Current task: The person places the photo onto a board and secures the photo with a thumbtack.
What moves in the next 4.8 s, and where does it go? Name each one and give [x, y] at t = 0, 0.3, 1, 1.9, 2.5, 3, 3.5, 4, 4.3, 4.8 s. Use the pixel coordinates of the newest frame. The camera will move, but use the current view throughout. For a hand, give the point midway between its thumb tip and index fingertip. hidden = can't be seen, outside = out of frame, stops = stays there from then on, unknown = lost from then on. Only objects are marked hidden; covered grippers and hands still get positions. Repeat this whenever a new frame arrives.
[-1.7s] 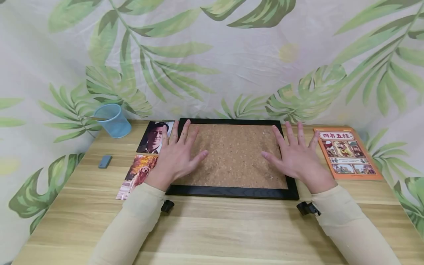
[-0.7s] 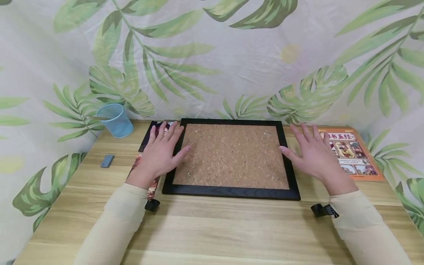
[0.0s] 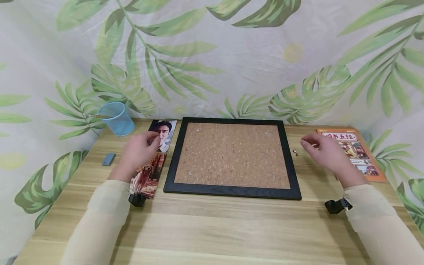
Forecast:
portrait photo of a man: [161, 135] [161, 135] [160, 135] [156, 135] [155, 136] [158, 139] [165, 141] [174, 142] [179, 144] [185, 145]
left hand: [153, 136] [146, 138] [143, 140] [140, 133] [139, 135] [140, 137] [146, 139] [156, 142] [160, 144] [167, 145]
right hand: [292, 140] [292, 144] [286, 149] [285, 150] [286, 148] [289, 146] [289, 145] [288, 143] stops

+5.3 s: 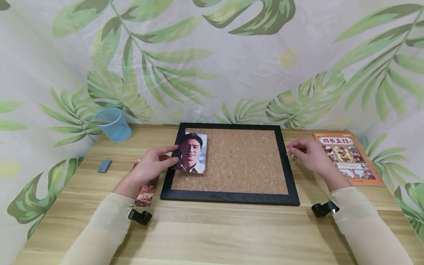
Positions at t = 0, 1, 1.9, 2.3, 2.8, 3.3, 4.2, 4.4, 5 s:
portrait photo of a man: [190, 153] [200, 156] [208, 159] [209, 158] stops
small dark thumbtack: [286, 147] [278, 145] [268, 145] [262, 145] [252, 144] [239, 143] [226, 141] [222, 140] [213, 139]
left hand: [171, 153] [183, 156] [191, 160] [194, 159] [196, 158] stops
right hand: [280, 148] [271, 147] [261, 146] [255, 145] [245, 145] [233, 145] [219, 142] [215, 142] [207, 139]

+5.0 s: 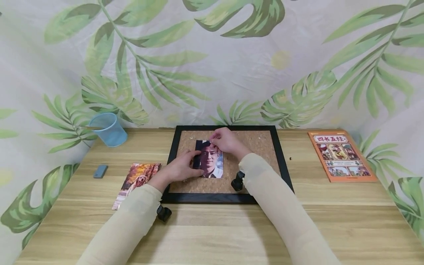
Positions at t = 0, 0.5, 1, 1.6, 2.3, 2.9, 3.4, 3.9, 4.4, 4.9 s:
left hand: [195, 160] [195, 161] [195, 161] [195, 160] [195, 161] [195, 160] [191, 158] [179, 161] [147, 167] [133, 175]
right hand: [203, 141] [202, 141] [202, 140] [202, 140] [204, 140] [203, 141] [220, 143] [234, 148] [257, 148] [277, 149]

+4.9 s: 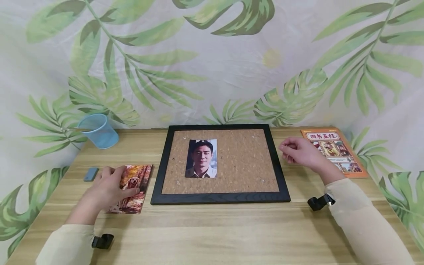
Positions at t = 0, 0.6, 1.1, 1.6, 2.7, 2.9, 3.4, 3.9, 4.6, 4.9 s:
photo of a dog in autumn leaves: [130, 188] [129, 184] [134, 175] [156, 164] [222, 157] [228, 157] [239, 157] [243, 158] stops
small dark thumbtack: [284, 156] [284, 156] [284, 156] [283, 157] [283, 153] [282, 153] [281, 153] [279, 152] [266, 147] [257, 146]
left hand: [125, 177] [120, 170] [120, 157] [140, 149] [204, 145] [211, 145] [223, 146] [225, 146] [228, 148] [230, 150]
right hand: [270, 148] [278, 153] [276, 155] [274, 156] [274, 154] [274, 155] [273, 154] [271, 154] [257, 148] [249, 146]

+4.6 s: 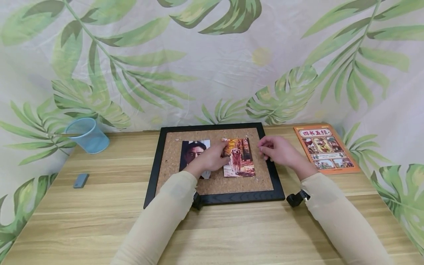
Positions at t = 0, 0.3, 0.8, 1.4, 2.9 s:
small dark thumbtack: [259, 146] [250, 145] [240, 141] [236, 139] [237, 139]
right hand: [250, 148] [243, 146] [234, 142] [229, 140] [228, 140]

